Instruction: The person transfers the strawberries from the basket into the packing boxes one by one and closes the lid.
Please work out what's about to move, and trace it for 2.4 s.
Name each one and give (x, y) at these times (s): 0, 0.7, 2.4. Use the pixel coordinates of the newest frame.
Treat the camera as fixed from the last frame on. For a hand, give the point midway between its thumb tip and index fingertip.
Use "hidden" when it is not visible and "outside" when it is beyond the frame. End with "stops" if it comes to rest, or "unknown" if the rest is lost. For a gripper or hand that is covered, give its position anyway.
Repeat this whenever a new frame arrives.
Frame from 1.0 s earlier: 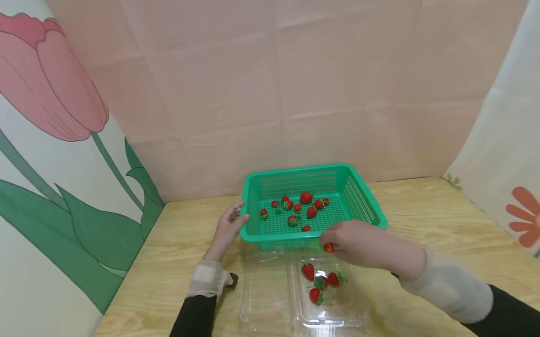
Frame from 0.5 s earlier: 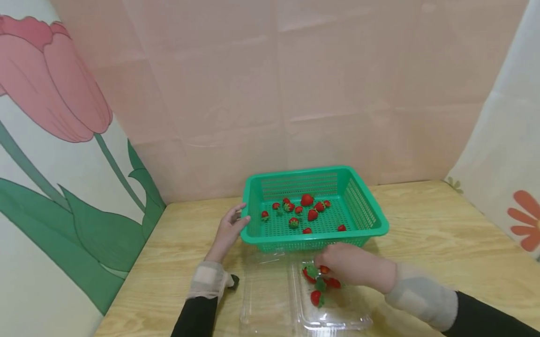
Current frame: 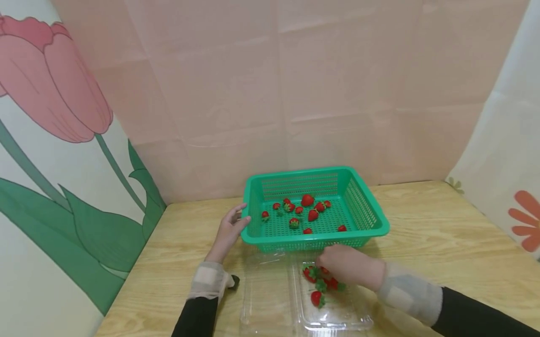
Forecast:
right hand: (343, 271) (345, 270) (341, 190)

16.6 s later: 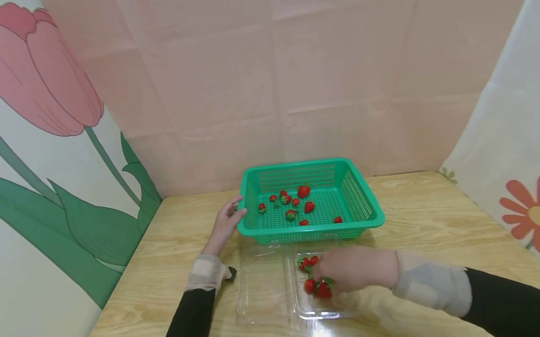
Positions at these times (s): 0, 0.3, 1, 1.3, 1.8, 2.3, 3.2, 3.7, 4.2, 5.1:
medium red strawberry: (337, 220) (337, 220) (337, 220) (337, 220) (337, 220) (337, 219) (336, 217) (337, 206) (329, 226) (312, 297)
right hand: (346, 290) (341, 262) (348, 214) (348, 216) (349, 218) (352, 221) (353, 220) (353, 212) (345, 235) (332, 301)

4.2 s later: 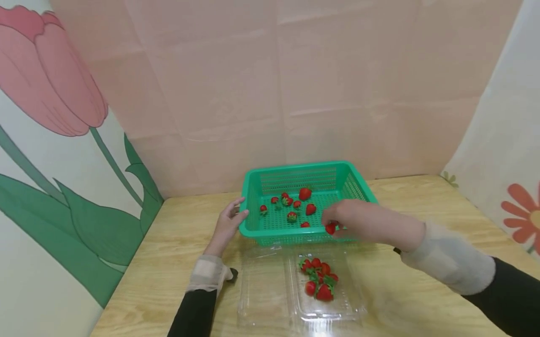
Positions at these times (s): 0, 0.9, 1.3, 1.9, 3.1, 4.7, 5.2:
medium red strawberry: (331, 227) (313, 298) (314, 304) (315, 305) (311, 300) stops
right hand: (346, 236) (334, 302) (334, 305) (334, 304) (338, 230) unknown

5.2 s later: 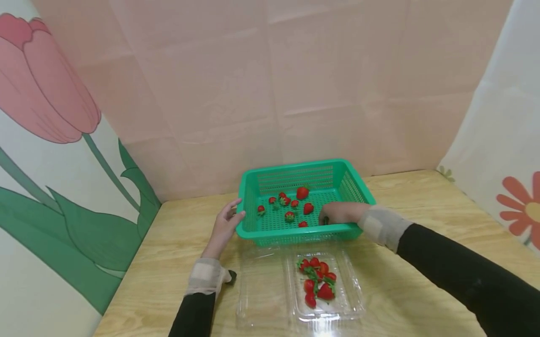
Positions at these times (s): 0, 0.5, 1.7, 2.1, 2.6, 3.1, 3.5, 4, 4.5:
red strawberry with green leaves: (325, 221) (327, 214) (328, 243) (326, 265) (327, 271) stops
right hand: outside (340, 221) (341, 249) (348, 266) (347, 268) (345, 271) (345, 272) (342, 263) unknown

